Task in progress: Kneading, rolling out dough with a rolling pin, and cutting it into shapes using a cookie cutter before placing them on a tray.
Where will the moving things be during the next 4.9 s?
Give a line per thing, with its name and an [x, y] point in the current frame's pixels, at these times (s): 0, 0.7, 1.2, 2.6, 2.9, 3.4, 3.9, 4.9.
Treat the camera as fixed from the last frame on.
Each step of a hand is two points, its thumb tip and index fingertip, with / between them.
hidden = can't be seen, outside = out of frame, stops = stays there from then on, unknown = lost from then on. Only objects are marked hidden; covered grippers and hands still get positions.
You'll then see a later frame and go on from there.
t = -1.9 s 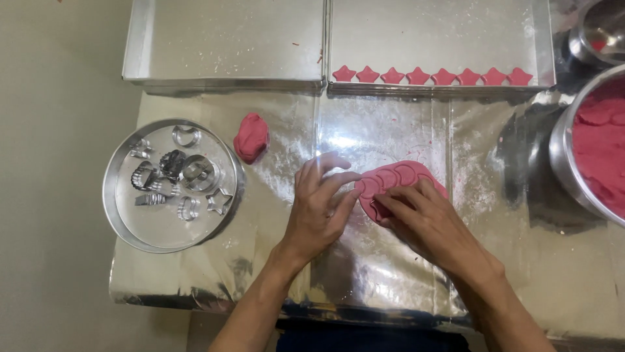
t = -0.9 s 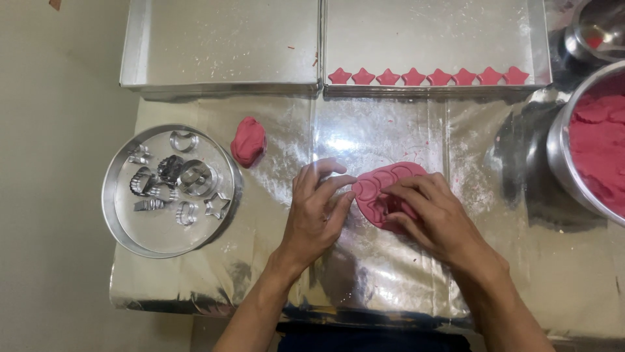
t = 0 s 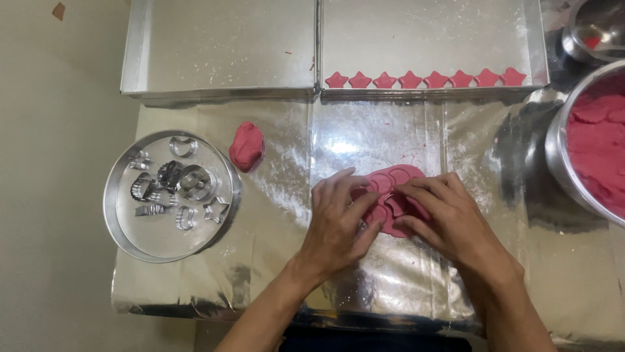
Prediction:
metal crescent cookie cutter: [394, 205] [392, 206] [393, 206] [416, 211] [418, 212] stops
left hand: [383, 220]/[377, 198] [379, 220]/[388, 201] [366, 225]/[387, 199] [394, 226]/[404, 203] [402, 223]/[411, 199] [407, 220]/[416, 199] [416, 210]/[419, 195] [417, 207]/[416, 208]
right hand: [399, 218]/[398, 192] [398, 216]/[395, 204] [398, 216]/[395, 202] [418, 224]/[420, 195] [421, 229]/[425, 186] [419, 234]/[424, 193] [425, 227]/[429, 196] [424, 223]/[424, 212]

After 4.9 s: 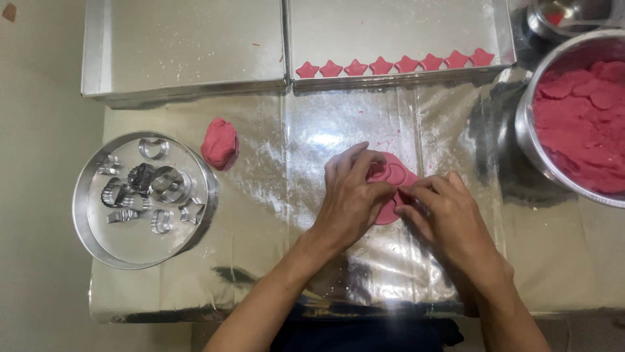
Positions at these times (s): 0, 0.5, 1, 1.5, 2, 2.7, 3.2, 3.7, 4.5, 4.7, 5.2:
metal crescent cookie cutter: [397, 198] [397, 196] [402, 200] [380, 212] [381, 213] [383, 215] [383, 214] [383, 213] [388, 213] [383, 213] [382, 210]
left hand: [393, 192]/[392, 194] [360, 179]/[370, 167] [353, 182]/[361, 169] [359, 214]/[361, 201] [374, 219]/[374, 203] [376, 217]/[375, 199] [376, 216]/[380, 201] [380, 218]/[379, 204] [350, 205]/[358, 188] [343, 208]/[351, 189] [338, 208]/[344, 188]
right hand: [402, 208]/[402, 197] [401, 203]/[402, 186] [400, 215]/[408, 187] [386, 223]/[383, 194] [385, 226]/[385, 193] [391, 226]/[390, 204] [386, 223]/[387, 201] [383, 222]/[385, 203] [397, 229]/[388, 197] [384, 228]/[379, 198] [385, 219]/[378, 193]

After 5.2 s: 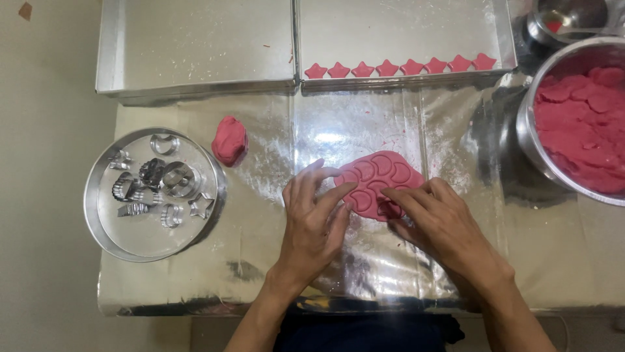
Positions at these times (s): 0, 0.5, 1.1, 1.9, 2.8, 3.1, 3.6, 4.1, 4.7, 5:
metal crescent cookie cutter: [389, 207] [388, 208] [437, 156] [448, 149] stops
left hand: [347, 204]/[354, 184] [342, 201]/[347, 180] [334, 189]/[342, 176] [339, 178]/[349, 164] [335, 173]/[338, 186] [338, 172]/[350, 175] [354, 164]/[366, 151] [381, 165]/[392, 155] [377, 160]/[378, 160] [383, 166]/[383, 166]
right hand: [391, 217]/[384, 191] [389, 222]/[384, 190] [437, 170]/[443, 139] [413, 188]/[420, 186] [413, 183]/[415, 180] [423, 177]/[417, 166] [407, 168]/[397, 159] [399, 158]/[392, 147] [401, 150]/[393, 145] [379, 182]/[383, 164]

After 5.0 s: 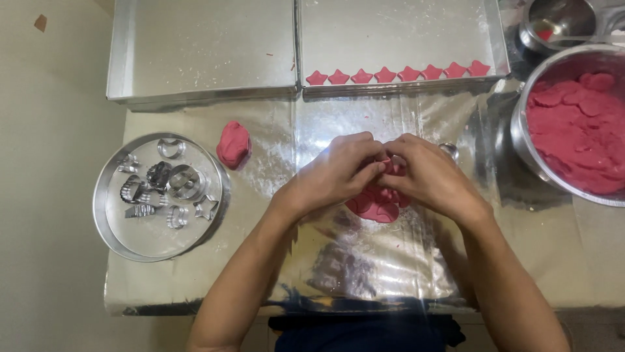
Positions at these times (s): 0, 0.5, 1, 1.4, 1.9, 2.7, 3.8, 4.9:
flat pink dough sheet: [377, 198] [377, 194] [380, 195] [384, 194] [379, 193] [373, 193] [391, 203] [386, 202]
looped pink dough scrap strip: [389, 166] [401, 169] [427, 198] [452, 207] [340, 187] hidden [286, 192] [286, 192]
left hand: [382, 168]/[383, 168] [361, 157]/[377, 151] [372, 182]/[364, 188] [372, 192]/[370, 189] [307, 188]/[305, 192] [298, 185]/[293, 193] [388, 195]/[397, 189] [391, 194]/[403, 168]
right hand: [379, 184]/[382, 167] [397, 175]/[386, 178] [408, 205]/[402, 191] [425, 212]/[418, 197] [325, 201]/[321, 185] [416, 217]/[422, 201] [404, 216]/[412, 210] [399, 180]/[394, 173]

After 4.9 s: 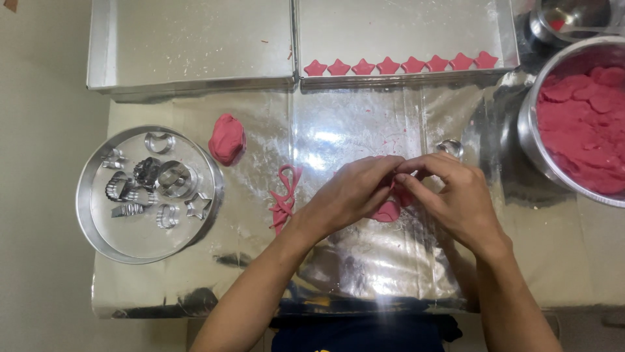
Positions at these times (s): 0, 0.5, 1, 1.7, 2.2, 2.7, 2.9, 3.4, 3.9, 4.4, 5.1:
flat pink dough sheet: [389, 200] [384, 197] [381, 195] [394, 202] [386, 200] [373, 199] [371, 199] [371, 200] [365, 203] stops
small pink dough scrap: hidden [393, 175] [388, 163] [423, 138] [421, 140] [402, 154] [395, 157] [396, 156] hidden hidden hidden
left hand: [394, 193]/[408, 166] [389, 184]/[401, 157] [374, 165]/[389, 145] [403, 185]/[400, 172] [386, 170]/[393, 153] [358, 165]/[372, 147] [351, 172]/[370, 157] [325, 194]/[336, 194] [275, 177]/[291, 167] [266, 194]/[271, 180] [331, 192]/[342, 164]
right hand: [403, 179]/[399, 171] [398, 189]/[393, 172] [392, 173]/[388, 163] [421, 150]/[419, 139] [421, 149]/[419, 141] [402, 165]/[397, 155] [398, 170]/[392, 160] [397, 169]/[392, 159] [347, 187]/[339, 174] [370, 184]/[362, 176] [373, 219]/[379, 209]

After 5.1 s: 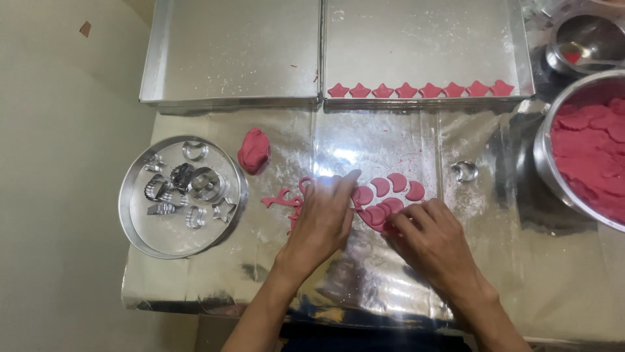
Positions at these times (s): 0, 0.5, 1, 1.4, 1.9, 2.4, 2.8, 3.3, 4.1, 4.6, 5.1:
flat pink dough sheet: [379, 213] [379, 212] [377, 213] [380, 212] [385, 211] [394, 219] [399, 218] [401, 219] hidden hidden hidden
left hand: [347, 202]/[359, 177] [351, 191]/[358, 182] [349, 198]/[361, 184] [360, 219]/[372, 200] [363, 229]/[374, 214] [382, 215]/[399, 212] [392, 227]/[392, 221] [392, 213]/[396, 204] [388, 240]/[392, 240] [309, 204]/[317, 187] [351, 214]/[365, 196]
right hand: [385, 232]/[392, 222] [378, 230]/[392, 227] [390, 220]/[391, 221] [390, 222]/[392, 228] [389, 224]/[391, 230] [407, 221]/[409, 220] [407, 242]/[412, 228] [420, 223]/[423, 214] [403, 224]/[398, 207] [428, 198]/[426, 184] [413, 191]/[419, 186]

